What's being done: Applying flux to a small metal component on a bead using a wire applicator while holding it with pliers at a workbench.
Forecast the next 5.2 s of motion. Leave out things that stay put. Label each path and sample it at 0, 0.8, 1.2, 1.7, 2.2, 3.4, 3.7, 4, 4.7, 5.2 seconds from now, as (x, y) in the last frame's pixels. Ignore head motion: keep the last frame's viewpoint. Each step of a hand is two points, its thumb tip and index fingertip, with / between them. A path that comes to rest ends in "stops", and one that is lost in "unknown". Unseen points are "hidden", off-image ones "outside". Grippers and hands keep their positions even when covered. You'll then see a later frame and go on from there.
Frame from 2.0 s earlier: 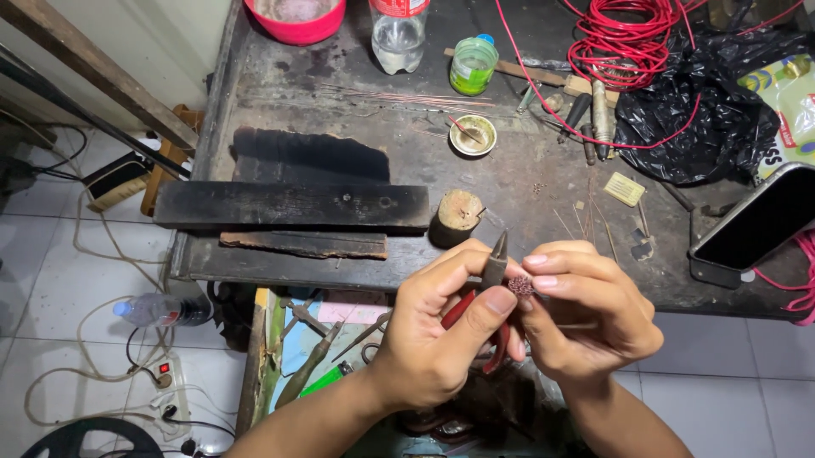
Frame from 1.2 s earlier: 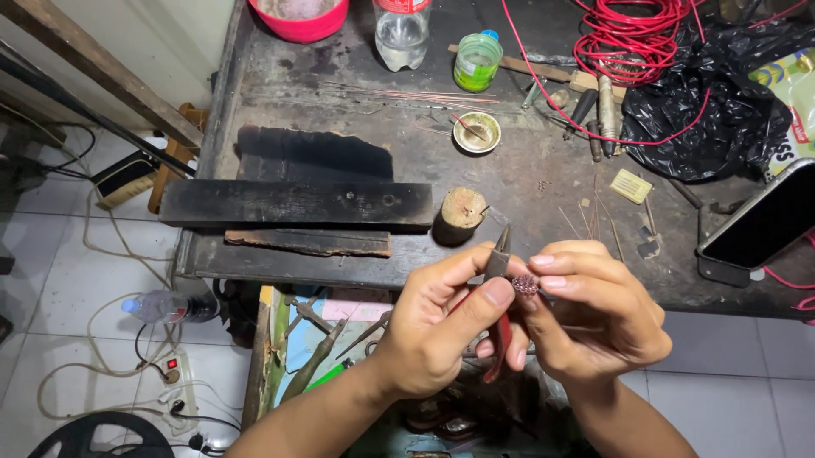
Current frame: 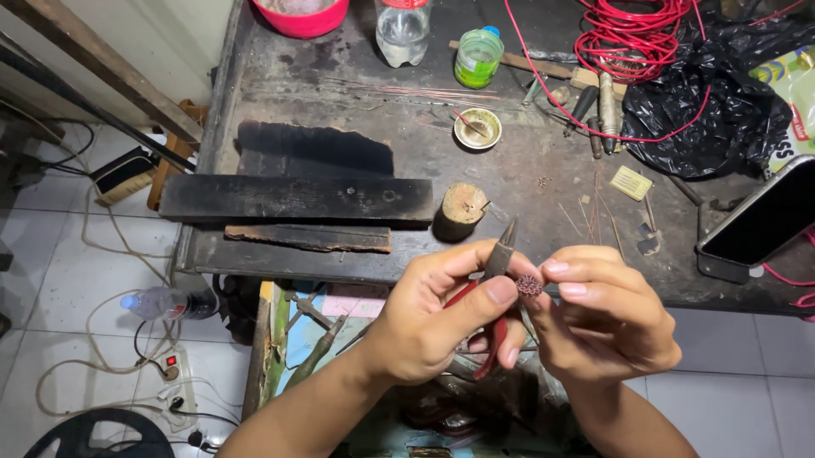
left hand: (512, 289)/(531, 285) (528, 306)/(529, 273) (515, 292)/(537, 280) (515, 291)/(532, 272) (520, 299)/(537, 270) (512, 281)/(532, 268) (511, 278)/(531, 274) stops
right hand: (532, 293)/(572, 295) (534, 304)/(557, 293) (529, 285)/(557, 285) (527, 285)/(558, 279) (529, 295)/(554, 284) (528, 274)/(553, 286) (529, 276)/(567, 280) (533, 280)/(569, 284) (537, 282)/(583, 292) (537, 285)/(580, 292)

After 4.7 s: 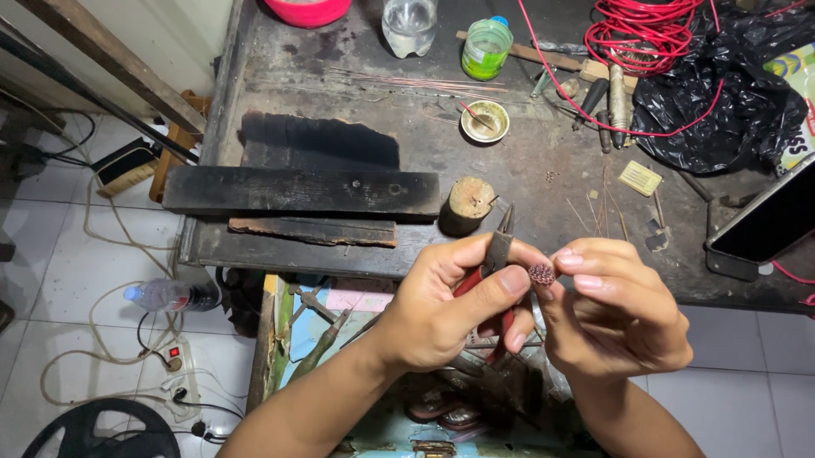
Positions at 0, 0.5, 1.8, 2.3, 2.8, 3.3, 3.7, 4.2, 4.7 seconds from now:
red-handled pliers: (493, 270) (491, 270) (441, 398) stops
copper filigree bead: (541, 274) (542, 275) (567, 248) (578, 235) (579, 229) (569, 240) (507, 263) (473, 266) (469, 264)
small white flux bowl: (484, 121) (484, 121) (484, 121) (488, 122) (489, 123) (426, 151) (413, 269) (422, 262) (422, 262)
short red wire applicator: (475, 116) (475, 116) (475, 116) (455, 126) (435, 136) (416, 145) (402, 263) (408, 258) (405, 251)
left hand: (524, 280)/(547, 272) (524, 280)/(547, 272) (457, 285)/(464, 269) (492, 168)/(470, 99) (491, 159)/(475, 96) (432, 193)/(408, 143) (426, 301)/(396, 242) (388, 266)/(390, 247) (383, 254)/(391, 255)
right hand: (547, 278)/(594, 288) (547, 281)/(591, 289) (566, 248)/(629, 248) (578, 234)/(609, 237) (575, 230)/(637, 225) (566, 248)/(581, 234) (504, 279)/(514, 257) (474, 277)/(478, 260) (467, 277)/(473, 258)

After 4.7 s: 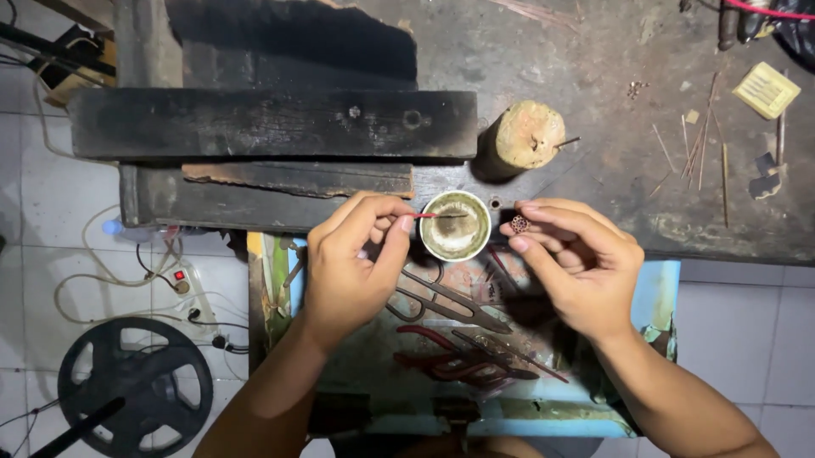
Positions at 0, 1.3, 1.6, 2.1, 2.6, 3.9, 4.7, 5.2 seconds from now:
copper filigree bead: (518, 224) (507, 230) (503, 233) (504, 245) stops
short red wire applicator: (434, 216) (437, 220) (438, 223) (456, 251) (463, 253) (441, 235) (439, 228) (456, 250)
left hand: (403, 218)/(413, 218) (408, 222)/(418, 224) (408, 219)/(419, 222) (428, 246)/(440, 246) (433, 249)/(448, 251) (412, 232)/(422, 235) (412, 224)/(420, 227) (427, 242)/(437, 246)
right hand: (514, 240)/(525, 217) (502, 243)/(515, 224) (502, 243)/(516, 228) (499, 256)/(517, 242) stops

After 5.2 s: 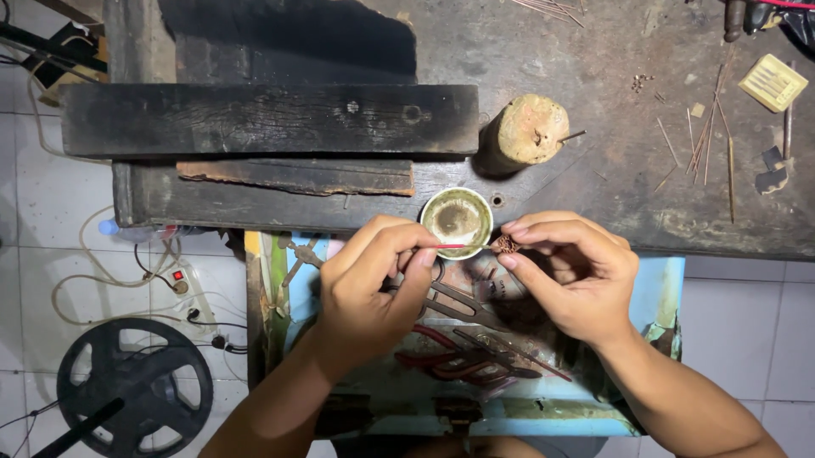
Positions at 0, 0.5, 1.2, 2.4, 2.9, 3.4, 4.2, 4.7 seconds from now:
short red wire applicator: (458, 247) (460, 246) (460, 245) (442, 228) (459, 246) (460, 244) (459, 244) (438, 223)
left hand: (428, 239)/(438, 243) (431, 240)/(444, 243) (431, 239)/(444, 242) (413, 224)/(419, 229) (425, 242)/(434, 243) (428, 240)/(437, 243) (428, 241)/(437, 242) (409, 219)/(415, 223)

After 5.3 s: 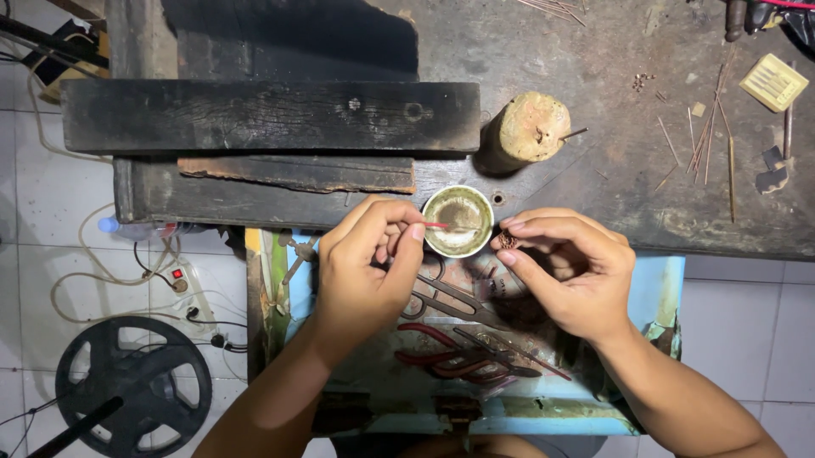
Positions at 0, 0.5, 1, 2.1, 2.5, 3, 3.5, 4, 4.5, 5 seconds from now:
short red wire applicator: (442, 226) (459, 240) (458, 239) (459, 239) (459, 240) (437, 220) (440, 221) (453, 239) stops
left hand: (414, 223)/(420, 227) (427, 237)/(436, 240) (429, 238)/(437, 238) (427, 238)/(436, 239) (427, 238)/(436, 239) (410, 220)/(416, 224) (411, 222)/(419, 223) (424, 237)/(430, 241) stops

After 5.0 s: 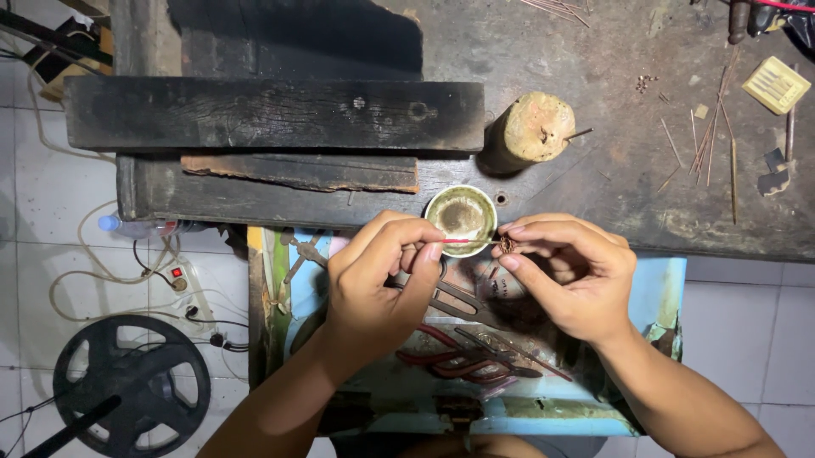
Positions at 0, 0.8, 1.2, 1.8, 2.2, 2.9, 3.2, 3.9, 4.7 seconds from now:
short red wire applicator: (462, 240) (462, 240) (441, 223) (443, 220) (447, 228) (461, 241) stops
left hand: (430, 236)/(440, 240) (431, 237)/(440, 239) (415, 224)/(420, 226) (414, 218)/(420, 220) (418, 225)/(424, 229) (432, 237)/(439, 242) stops

